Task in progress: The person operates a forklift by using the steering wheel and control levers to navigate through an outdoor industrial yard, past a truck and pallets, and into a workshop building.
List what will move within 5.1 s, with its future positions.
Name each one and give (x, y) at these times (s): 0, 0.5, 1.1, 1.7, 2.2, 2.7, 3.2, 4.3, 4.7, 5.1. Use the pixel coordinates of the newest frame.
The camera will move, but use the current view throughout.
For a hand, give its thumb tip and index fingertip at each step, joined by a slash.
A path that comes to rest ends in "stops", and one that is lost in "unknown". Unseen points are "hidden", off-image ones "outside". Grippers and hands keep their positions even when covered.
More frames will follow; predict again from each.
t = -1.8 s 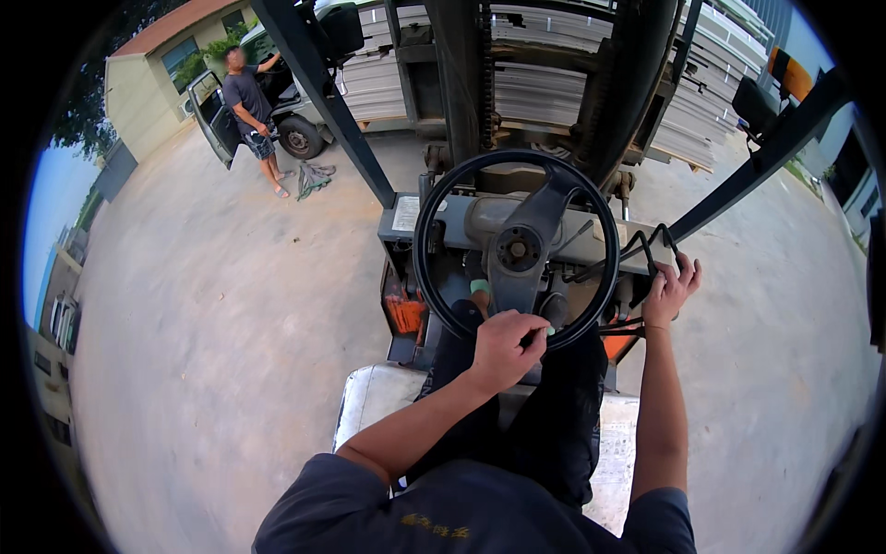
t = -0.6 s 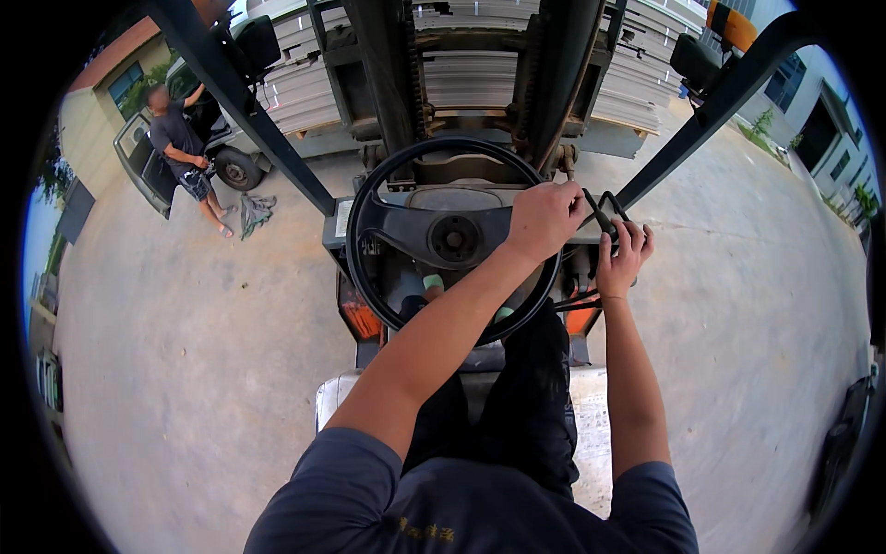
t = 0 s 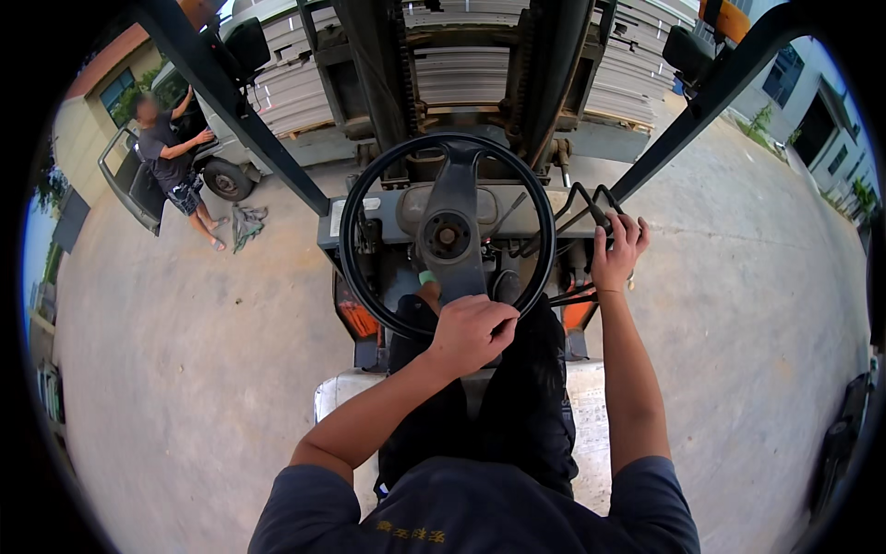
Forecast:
black steering wheel: (447, 235) (436, 249) (459, 234) (467, 231) (442, 243) (455, 237) (464, 230) (427, 250) (375, 328) (357, 337)
bent hydraulic lift lever: (602, 220) (602, 228) (606, 218) (612, 217) (603, 227) (608, 222) (609, 218) (596, 223) (587, 276) (578, 279)
bent hydraulic tilt lever: (624, 220) (624, 226) (632, 219) (637, 218) (624, 223) (627, 219) (633, 218) (617, 219) (610, 274) (598, 276)
orange and gray forklift: (451, 280) (438, 294) (470, 278) (475, 275) (443, 289) (460, 281) (472, 274) (427, 300) (370, 376) (355, 385)
left hand: (511, 316)/(513, 313) (436, 324)/(438, 318) (387, 241)/(388, 237) (384, 185)/(382, 182) (364, 181)/(363, 177) (376, 177)/(375, 174) (383, 172)/(384, 169) (345, 193)/(343, 188) (305, 259)/(300, 253) (291, 270)/(288, 262)
right hand: (600, 225)/(609, 211) (603, 235)/(612, 218) (607, 224)/(618, 209) (611, 222)/(621, 208) (602, 235)/(612, 217) (607, 230)/(616, 215) (608, 224)/(618, 209) (600, 233)/(608, 215) (587, 285)/(603, 265) (581, 289)/(596, 269)

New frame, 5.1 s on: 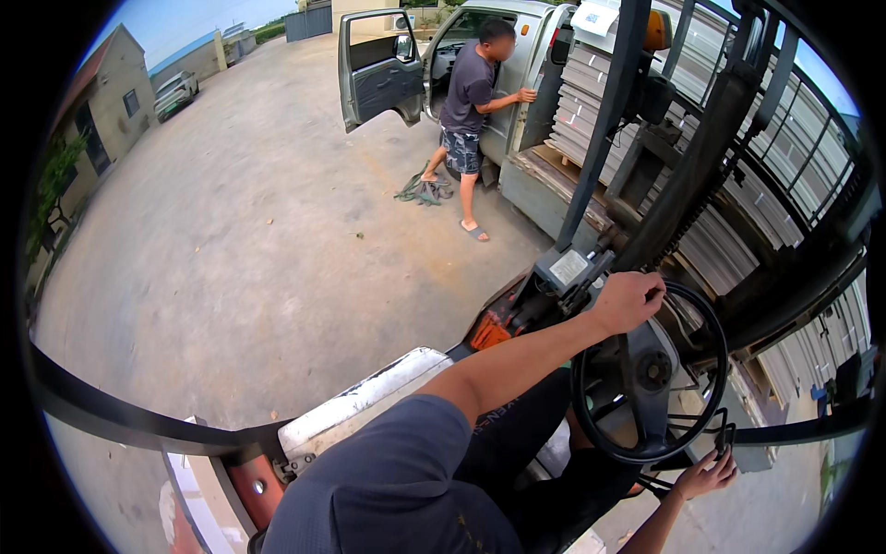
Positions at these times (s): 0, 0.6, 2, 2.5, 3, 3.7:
black steering wheel: (652, 370) (669, 369) (700, 358) (687, 351) (662, 366) (714, 362)
bent hydraulic lift lever: (720, 443) (727, 442) (742, 428) (737, 422) (725, 441) (748, 425)
bent hydraulic tilt lever: (730, 450) (735, 449) (751, 435) (747, 429) (733, 446) (756, 433)
orange and gray forklift: (611, 392) (632, 391) (679, 383) (661, 376) (625, 390) (698, 387)
left hand: (658, 294)/(658, 287) (676, 293)/(675, 287) (706, 285)/(706, 281) (695, 277)/(695, 273) (678, 286)/(677, 280) (699, 431)/(702, 430)
right hand: (717, 450)/(731, 446) (723, 449)/(737, 444) (737, 433)/(752, 425) (732, 430)/(747, 420) (719, 450)/(736, 442) (743, 431)/(759, 423)

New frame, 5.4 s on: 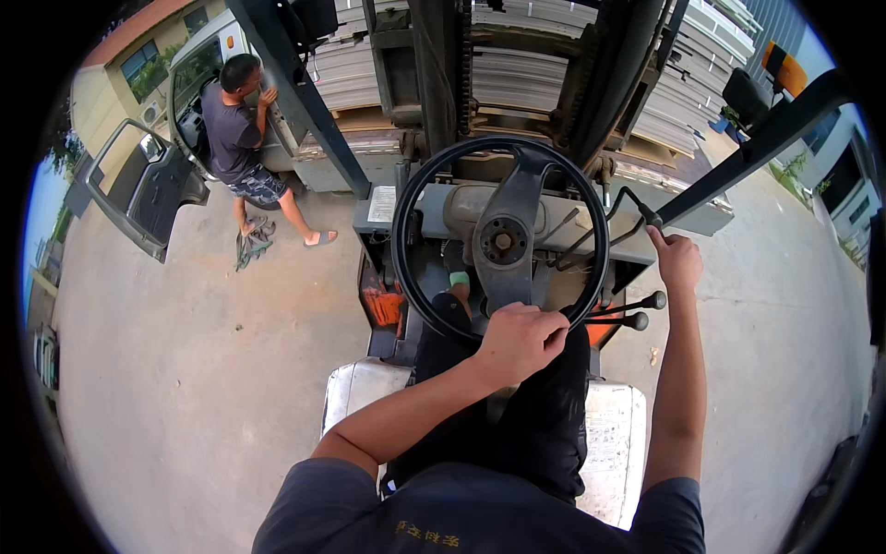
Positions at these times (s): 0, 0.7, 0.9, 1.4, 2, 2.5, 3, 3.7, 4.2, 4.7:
black steering wheel: (503, 241) (517, 245) (525, 238) (526, 234) (527, 232) (537, 229) (533, 230) (526, 230) stops
bent hydraulic lift lever: (651, 219) (663, 225) (664, 221) (664, 219) (666, 219) (662, 213) (665, 209) (662, 203) stops
orange and gray forklift: (498, 287) (506, 288) (510, 283) (513, 280) (515, 278) (517, 273) (532, 271) stops
left hand: (558, 326)/(557, 323) (612, 316)/(609, 316) (504, 306)/(509, 302) (476, 266)/(478, 261) (461, 216)/(461, 209) (615, 298)/(619, 295) (497, 130)/(493, 129) (542, 110)/(538, 110) (529, 109)/(523, 108) (528, 108)/(521, 106)
right hand: (640, 222)/(658, 243) (662, 232)/(676, 250) (662, 228)/(676, 248) (661, 226)/(676, 245) (662, 226)/(677, 244) (660, 222)/(674, 238) (661, 217)/(677, 244) (658, 212)/(677, 241) stops

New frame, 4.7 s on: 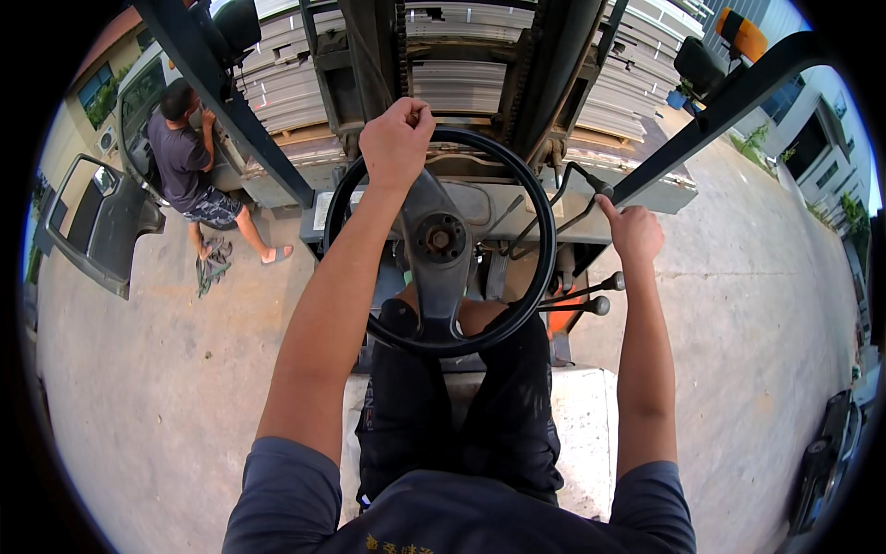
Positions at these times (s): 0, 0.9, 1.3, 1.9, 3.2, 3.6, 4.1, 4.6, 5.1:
black steering wheel: (440, 238) (417, 253) (420, 253) (423, 252) (382, 234) (381, 234) (398, 226) (397, 231) (362, 257)
bent hydraulic lift lever: (599, 187) (601, 237) (567, 225) (567, 225) (567, 225) (567, 225) (567, 225) (567, 225) (569, 232)
bent hydraulic tilt lever: hidden (622, 232) (631, 186) (627, 181) hidden (591, 208) (599, 234) stops
straight gear lever with black knob: (598, 306) (598, 306) (598, 306) (598, 306) (598, 306) (598, 306) (567, 293) (563, 395) (563, 395)
orange and gray forklift: (446, 284) (417, 277) stops
left hand: (427, 107)/(421, 105) (401, 111)/(398, 110) (405, 107)/(402, 107) (403, 107)/(401, 108) (368, 113)/(367, 112) (367, 113)/(365, 114) (380, 107)/(379, 105) (370, 111)/(369, 109) (329, 139)/(327, 136)
right hand: (595, 196)/(624, 227) (597, 230)/(622, 210) (601, 160)/(631, 146) (596, 155)/(626, 142) unknown

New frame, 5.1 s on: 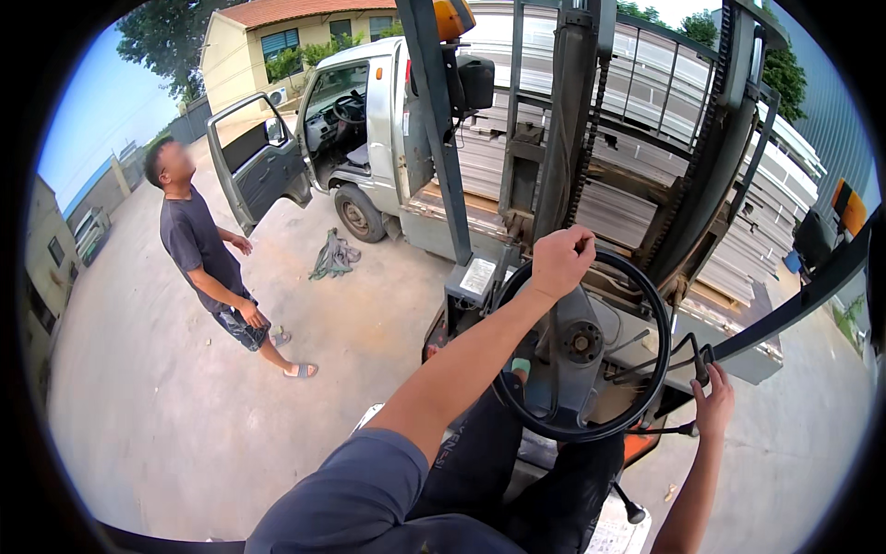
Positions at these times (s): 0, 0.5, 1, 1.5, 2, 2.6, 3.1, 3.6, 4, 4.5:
black steering wheel: (580, 342) (577, 340) (595, 339) (598, 364) (600, 406) (627, 383) (619, 403) (612, 382) (603, 385) (594, 383)
bent hydraulic lift lever: (700, 371) (707, 352) (713, 350) (717, 384) (722, 419) (729, 364) (733, 377) (723, 366) (718, 383) (709, 396)
bent hydraulic tilt lever: (717, 378) (717, 369) (724, 367) (730, 379) (734, 409) (736, 380) (734, 386) (732, 391) (730, 396) (736, 362)
orange and gray forklift: (556, 382) (554, 385) (563, 385) (559, 395) (562, 424) (573, 410) (569, 427) (571, 413) stops
left hand: (591, 238)/(590, 235) (593, 237)/(591, 234) (583, 248)/(581, 245) (655, 451)/(649, 452) (673, 297)/(669, 296) (598, 296)/(595, 289) (598, 305)/(595, 299) (591, 296)/(589, 291) (581, 299)/(579, 293) (575, 297)/(574, 292)
right hand: (696, 383)/(709, 363) (698, 351)/(709, 362) (706, 354)/(717, 360) (716, 395)/(726, 377) (722, 431)/(733, 410) (731, 377)/(739, 379) (736, 390)/(741, 398) (723, 379)/(728, 386) (715, 397)/(730, 384) (726, 352)/(737, 334)

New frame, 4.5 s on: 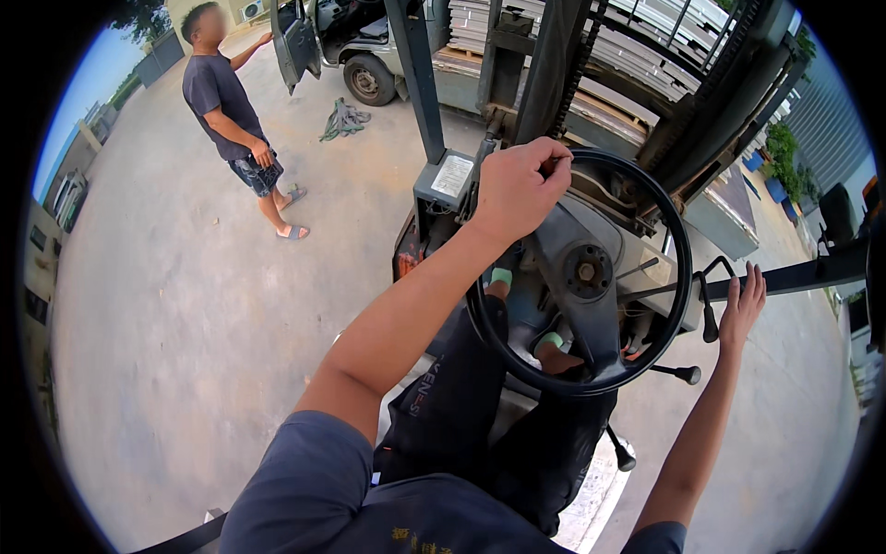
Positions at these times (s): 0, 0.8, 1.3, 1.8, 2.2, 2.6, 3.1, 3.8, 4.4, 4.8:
black steering wheel: (584, 271) (547, 262) (552, 260) (556, 262) (552, 261) (538, 267) (539, 271) (570, 342) (329, 331) (678, 262)
bent hydraulic lift lever: (710, 324) (710, 324) (710, 324) (696, 337) (685, 343) (687, 345) (698, 314) (620, 260) (505, 197) (716, 291)
bent hydraulic tilt lever: (742, 292) (729, 273) (728, 275) (712, 332) (703, 338) (686, 346) (708, 319) (643, 262) (562, 203) (765, 321)
orange and gray forklift: (554, 314) (514, 305) (520, 301) (524, 302) (520, 300) (506, 307) (503, 318) (493, 392) (416, 380) (670, 331)
left hand: (565, 157)/(564, 151) (535, 159)/(534, 151) (539, 159)/(538, 152) (543, 161)/(541, 153) (539, 161)/(538, 154) (530, 165)/(530, 158) (495, 211)/(496, 202) (664, 253)/(658, 240) (309, 427)/(311, 419) (636, 353)/(644, 350)
right hand: (736, 276)/(750, 260) (726, 256)/(741, 242) (721, 259)/(736, 245) (689, 329)/(688, 333) (675, 341)/(681, 346) (671, 340)/(676, 352) (692, 322)/(696, 325) (713, 389)/(714, 391) (539, 202)/(557, 216) (756, 303)/(752, 319)

